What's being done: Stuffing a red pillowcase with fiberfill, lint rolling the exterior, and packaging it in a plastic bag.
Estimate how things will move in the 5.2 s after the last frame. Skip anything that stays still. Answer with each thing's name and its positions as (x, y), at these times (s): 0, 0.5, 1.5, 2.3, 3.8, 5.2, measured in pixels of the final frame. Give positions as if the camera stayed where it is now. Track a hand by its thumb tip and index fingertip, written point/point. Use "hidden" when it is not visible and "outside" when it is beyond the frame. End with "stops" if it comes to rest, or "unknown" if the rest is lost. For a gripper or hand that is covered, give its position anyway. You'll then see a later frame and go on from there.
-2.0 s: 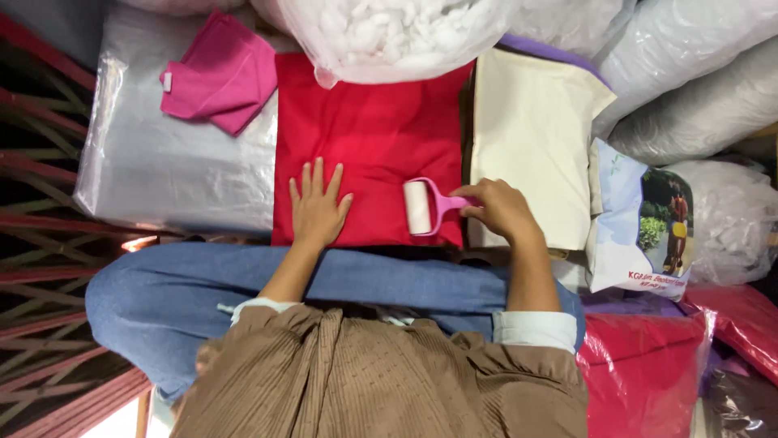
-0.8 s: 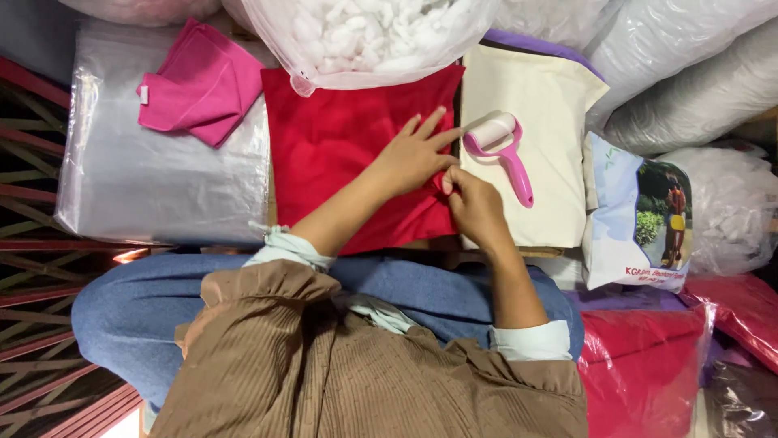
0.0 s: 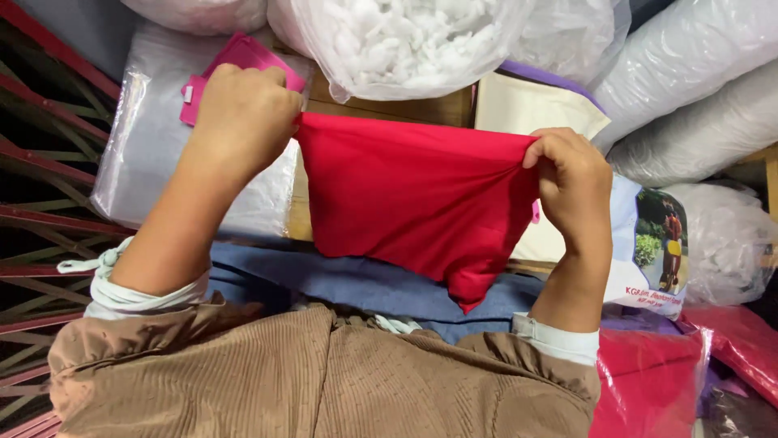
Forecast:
red pillowcase: (416, 197) (376, 184) (376, 162) stops
pink lint roller: (535, 211) (535, 211) (471, 151) (445, 190) (351, 180) (435, 97)
left hand: (293, 107)/(288, 113) (369, 194)/(361, 161) (326, 180)/(311, 150) (333, 179)/(324, 149) (344, 167)/(333, 134) (334, 116)/(322, 94)
right hand: (541, 167)/(531, 162) (413, 196)/(421, 172) (503, 181)/(514, 171) (481, 209)/(480, 192) (415, 204)/(410, 184) (476, 136)/(479, 117)

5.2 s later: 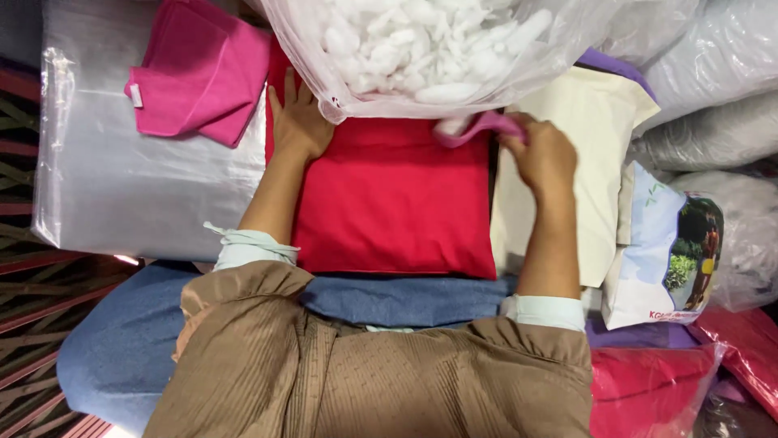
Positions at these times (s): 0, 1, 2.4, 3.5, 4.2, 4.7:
pink lint roller: (477, 124) (458, 223) (413, 163) (431, 166) (477, 214) (459, 230)
left hand: (338, 112)/(323, 84) (362, 217)/(350, 183) (351, 142)/(336, 104) (359, 149)/(340, 109) (331, 207)/(318, 172) (351, 218)/(328, 183)
right hand: (504, 145)/(507, 123) (485, 242)/(480, 223) (462, 173)/(457, 144) (478, 184)/(478, 156) (498, 230)/(498, 209) (495, 245)/(491, 224)

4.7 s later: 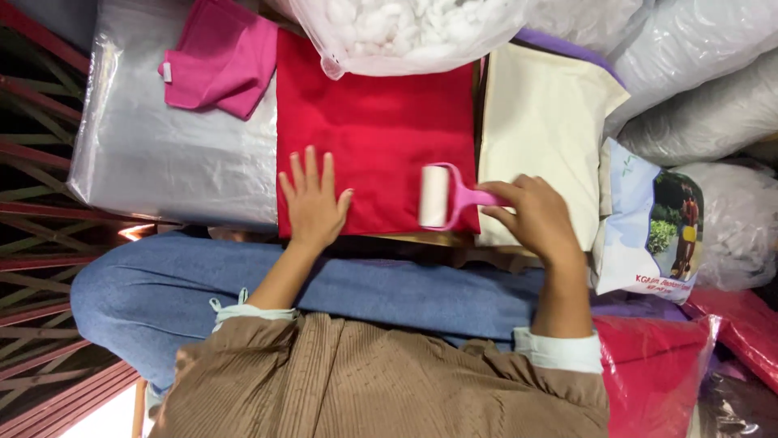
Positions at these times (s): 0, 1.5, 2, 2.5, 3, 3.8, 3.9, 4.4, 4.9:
red pillowcase: (377, 136) (377, 136) (377, 136) (377, 136) (377, 136) (366, 130) (365, 131) (447, 204) (602, 152)
pink lint roller: (452, 196) (492, 79) (483, 106) (427, 194) (566, 112) (544, 117) (544, 117) (544, 117) hidden
left hand: (350, 191)/(328, 156) (318, 72)/(305, 41) (349, 117)/(330, 83) (369, 173)/(356, 135) (463, 179)/(462, 139) (345, 155)/(332, 128) (321, 138)/(303, 112) (393, 189)/(394, 173) (550, 170)/(551, 127)
right hand: (487, 209)/(483, 190) (518, 107)/(523, 84) (512, 139)/(515, 117) (468, 212)/(462, 191) (551, 154)/(567, 133) (430, 150)/(457, 123) (430, 139)/(460, 110) (489, 167)/(482, 148) (640, 184)/(666, 153)

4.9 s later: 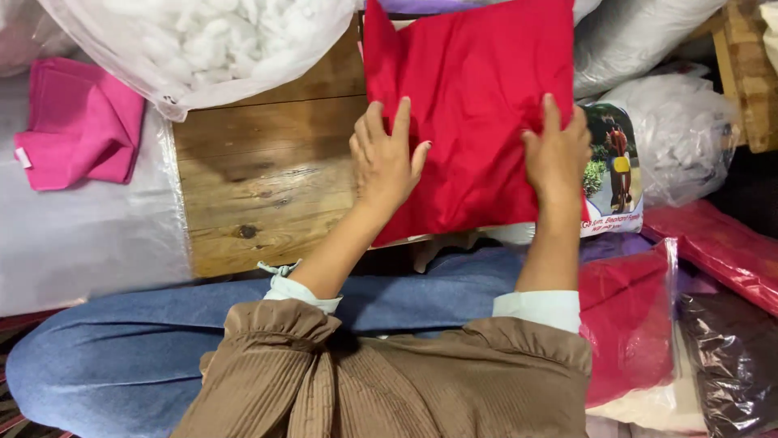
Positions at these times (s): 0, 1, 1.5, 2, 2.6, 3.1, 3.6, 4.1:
red pillowcase: (469, 116) (247, 153) stops
pink cloth: (80, 127) (80, 127) (80, 127) (93, 119) (169, 132) (162, 180) (232, 169) (278, 162)
clear plastic bag: (85, 195) (85, 195) (66, 200) (71, 200) (88, 202) (164, 172) (162, 142) (238, 168)
left hand: (427, 147)/(408, 106) (146, 216)/(103, 204) (133, 201)/(103, 182) (150, 203)/(131, 180) (159, 195)/(151, 176) (230, 202)/(228, 198) (200, 196)/(181, 211) (237, 195)/(238, 170)
right hand: (524, 133)/(537, 96) (181, 221)/(156, 195) (135, 202)/(125, 190) (137, 173)/(123, 147) (180, 161)/(180, 158) (234, 218)/(222, 196) unknown

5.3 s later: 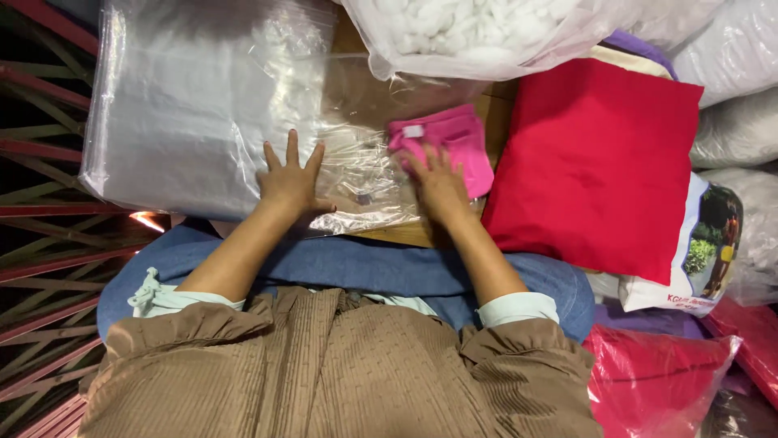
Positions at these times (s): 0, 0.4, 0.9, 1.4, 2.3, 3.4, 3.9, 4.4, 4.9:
pink cloth: (445, 151) (392, 157) (423, 158) (405, 127) (395, 148) (453, 168) (450, 128) (416, 97) (400, 138)
left hand: (335, 207)/(320, 146) (347, 204)/(330, 144) (343, 189)/(324, 140) (324, 140)/(302, 105) (340, 142)/(319, 109) (322, 166)/(296, 139) (326, 125)/(301, 93) (337, 69)/(317, 33) (350, 146)/(334, 112)
right hand: (413, 182)/(400, 154) (373, 204)/(359, 177) (409, 185)/(399, 167) (389, 158)/(393, 128) (373, 186)/(364, 160) (430, 183)/(435, 155) (417, 136)/(419, 100) (394, 92)/(407, 70) (384, 168)/(381, 136)

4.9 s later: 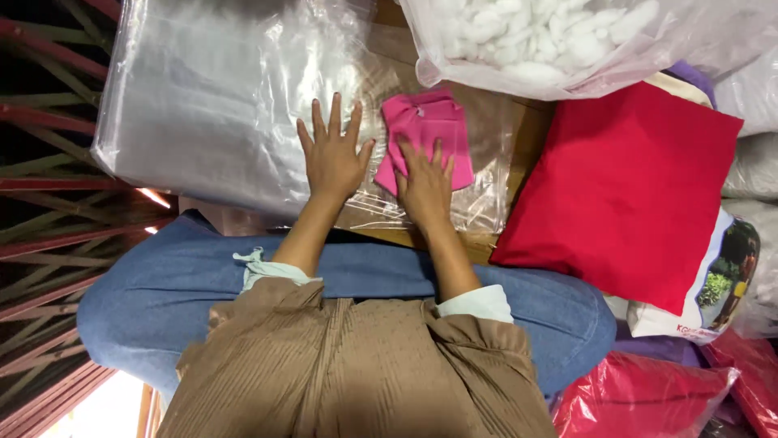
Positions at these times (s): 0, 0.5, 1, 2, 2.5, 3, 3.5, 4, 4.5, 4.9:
pink cloth: (424, 140) (436, 168) (422, 167) (453, 170) (425, 178) (502, 193) (408, 158) (406, 105) (368, 38) (422, 77)
clear plastic bag: (387, 128) (387, 128) (387, 128) (385, 143) (377, 138) (434, 152) (427, 140) stops
left hand: (372, 143)/(358, 106) (357, 172)/(341, 136) (342, 165)/(319, 133) (397, 166)/(387, 129) (390, 161)/(395, 142) (380, 180)/(366, 144) (368, 175)/(343, 137) (368, 158)/(344, 119) (364, 152)/(335, 116) (348, 124)/(325, 96)
right hand: (404, 168)/(404, 135) (426, 194)/(423, 168) (405, 188)/(393, 159) (444, 173)/(479, 141) (451, 173)/(457, 158) (450, 193)/(470, 157) (390, 154)/(385, 130) (382, 104)/(368, 81) (337, 23)/(331, 7) (402, 86)/(393, 61)

